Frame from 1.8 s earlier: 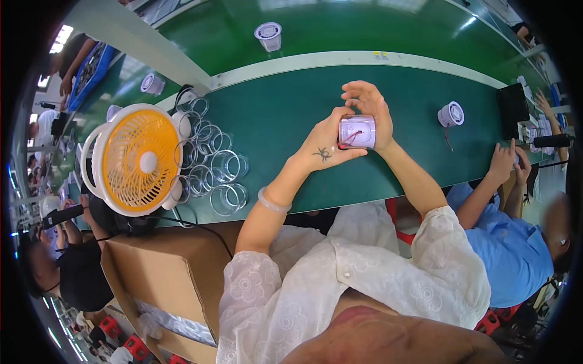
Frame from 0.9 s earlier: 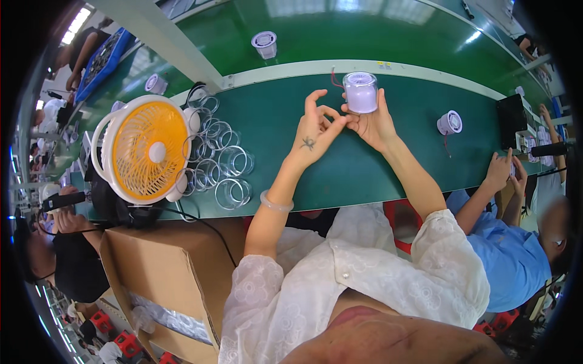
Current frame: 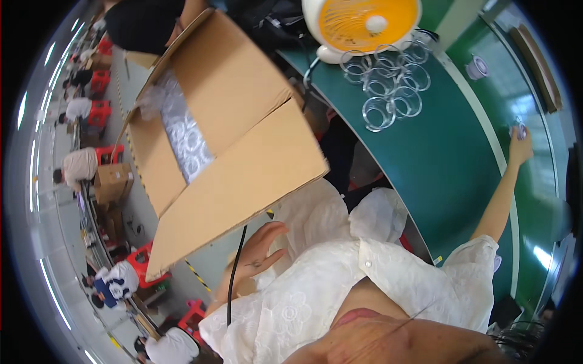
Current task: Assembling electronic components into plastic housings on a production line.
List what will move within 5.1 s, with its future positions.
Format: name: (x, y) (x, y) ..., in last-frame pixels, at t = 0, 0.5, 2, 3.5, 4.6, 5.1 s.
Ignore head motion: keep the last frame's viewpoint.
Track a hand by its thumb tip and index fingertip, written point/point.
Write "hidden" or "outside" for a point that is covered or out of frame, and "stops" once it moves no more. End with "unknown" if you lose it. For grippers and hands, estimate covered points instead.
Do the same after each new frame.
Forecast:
lavender electronic unit with clear housing: (519, 130) (423, 26) stops
large cardboard box of clear housings: (214, 136) (214, 136) (208, 134) (208, 156) stops
crumpled translucent plastic wrap: (151, 100) (151, 100) (162, 96) (170, 146) (158, 107) (204, 44)
left hand: (285, 251)/(286, 232) (227, 272)/(223, 273) (186, 109)/(167, 95) (166, 147)/(158, 148) (178, 148)/(176, 142) (184, 136)/(178, 119)
right hand: (514, 127)/(524, 128) (366, 83)/(340, 71) (178, 106)/(189, 97) (220, 134)/(216, 131) (168, 80)/(172, 84) (191, 67)/(185, 67)

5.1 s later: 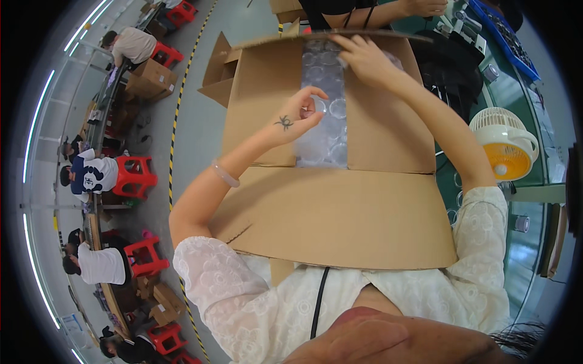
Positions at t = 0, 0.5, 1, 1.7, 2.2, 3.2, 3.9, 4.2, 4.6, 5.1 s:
large cardboard box of clear housings: (326, 150) (330, 139) (328, 140) (333, 133) (348, 139) (337, 137) (337, 150) stops
crumpled translucent plastic wrap: (390, 64) (370, 38) (384, 55) (408, 53) (450, 44) (461, 63) (412, 116) (389, 136) (380, 119) (404, 112)
small translucent plastic sheet: (314, 141) (311, 133) (312, 128) (312, 128) (312, 128) (312, 128) (312, 128) (290, 136) (293, 115) (282, 119)
left hand: (322, 121)/(327, 102) (303, 100)/(308, 82) (279, 85)/(276, 82) (223, 62)/(225, 49) (304, 62)/(307, 52) (255, 55)/(240, 55) (343, 131)/(349, 114) (307, 115)/(307, 107) (297, 97)/(300, 80) (285, 131)/(288, 124)
right hand: (354, 64)/(348, 58) (351, 20)/(344, 17) (358, 74)/(352, 74) (376, 39)/(380, 37) (416, 24)/(418, 22) (421, 45)/(428, 45) (365, 117)/(361, 110) (364, 123)/(366, 103) (365, 109)/(377, 84) (381, 104)/(372, 95)

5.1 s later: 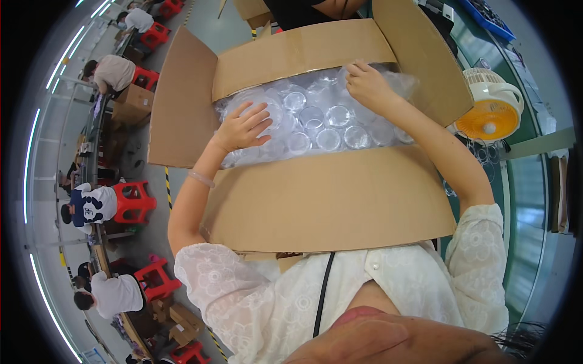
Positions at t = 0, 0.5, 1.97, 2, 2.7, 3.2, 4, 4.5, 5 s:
crumpled translucent plastic wrap: (383, 91) (363, 89) (387, 71) (388, 68) (382, 74) (381, 112) (393, 98) (387, 82) (380, 87)
small translucent plastic sheet: (262, 118) (247, 125) (218, 127) stops
left hand: (268, 130)/(269, 123) (262, 84)/(248, 93) (299, 106)/(303, 96) (295, 103)/(298, 93) (334, 137)/(316, 135) (334, 128)/(330, 128) (319, 111)/(305, 109) (342, 145)/(352, 145) (345, 136)/(345, 131)
right hand: (358, 87)/(347, 80) (363, 68)/(357, 58) (368, 105)/(376, 93) (368, 94)/(378, 85) (367, 43)/(368, 37) (343, 73)/(343, 71) (362, 123)/(362, 123) (364, 93)/(364, 81) (356, 70)/(355, 56)

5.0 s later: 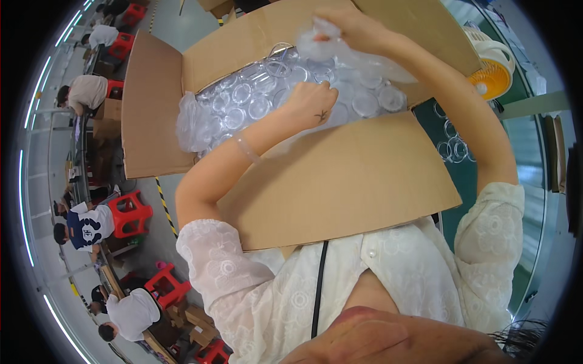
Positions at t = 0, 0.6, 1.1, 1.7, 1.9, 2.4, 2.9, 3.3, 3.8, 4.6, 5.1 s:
crumpled translucent plastic wrap: (351, 53) (368, 57) (383, 101) (377, 113) (371, 102) (379, 106) (363, 101) (357, 97) (344, 93) (349, 90) (368, 115)
left hand: (323, 109)/(322, 103) (324, 128)/(326, 121) (314, 122)/(312, 100) (314, 113)/(307, 104) (315, 109)/(305, 103) (312, 89)/(308, 73) (301, 97)/(333, 76) (297, 91)/(307, 78) (305, 76)/(294, 68) (279, 100)/(262, 107) (270, 61)/(271, 62)
right hand: (322, 40)/(319, 26) (342, 42)/(330, 25) (371, 99)/(366, 93) (363, 115)/(352, 92) (354, 118)/(363, 85) (367, 109)/(367, 105) (364, 94)/(337, 72) (366, 95)/(334, 69) (357, 88)/(338, 63) (347, 65)/(334, 60) (350, 105)/(331, 39)

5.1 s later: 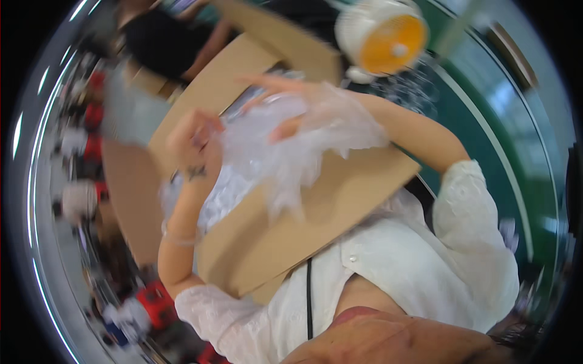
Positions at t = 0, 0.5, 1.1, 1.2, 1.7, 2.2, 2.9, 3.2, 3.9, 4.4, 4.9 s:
crumpled translucent plastic wrap: (296, 141) (413, 191) (335, 324) (335, 329) (325, 319) (330, 318) hidden hidden hidden hidden hidden
bunch of clear plastic housings: hidden hidden hidden hidden hidden hidden hidden hidden (290, 131) (287, 124) (290, 146)
left hand: (204, 136)/(203, 138) (372, 190)/(433, 180) (369, 198)/(384, 196) (371, 198)/(386, 197) (367, 199)/(381, 196) (365, 197)/(374, 196) (353, 182)/(360, 188) (291, 130)/(305, 119) (258, 151)/(254, 138) (269, 144)/(265, 136) (260, 147)/(263, 141)
right hand: (276, 141)/(239, 96) (421, 225)/(436, 210) (334, 321)/(337, 325) (332, 327)/(333, 332) (323, 301)/(325, 314) (338, 307)/(330, 305) (362, 314)/(367, 315) (370, 315)/(374, 313) (347, 125)/(331, 118) (298, 124)/(291, 121) (284, 142)/(287, 138)

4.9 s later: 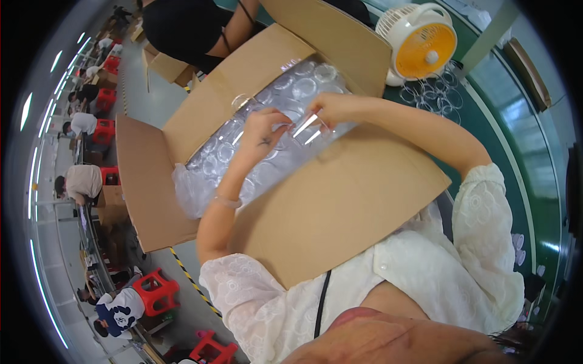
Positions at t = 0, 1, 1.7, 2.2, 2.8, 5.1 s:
bunch of clear plastic housings: (276, 132) (264, 129) (402, 106) (436, 147) (428, 122) (479, 139)
bunch of clear plastic housings: (312, 132) (307, 123) (431, 144) (468, 156) (454, 117) (490, 129)
left hand: (282, 130)/(285, 125) (264, 130)/(266, 120) (396, 113)/(417, 107) (430, 147)/(444, 149) (431, 123)/(445, 114) (480, 181)/(487, 177)
right hand: (306, 127)/(309, 124) (304, 119)/(298, 112) (424, 138)/(417, 101) (462, 155)/(465, 135) (446, 122)/(445, 104) (495, 210)/(502, 203)

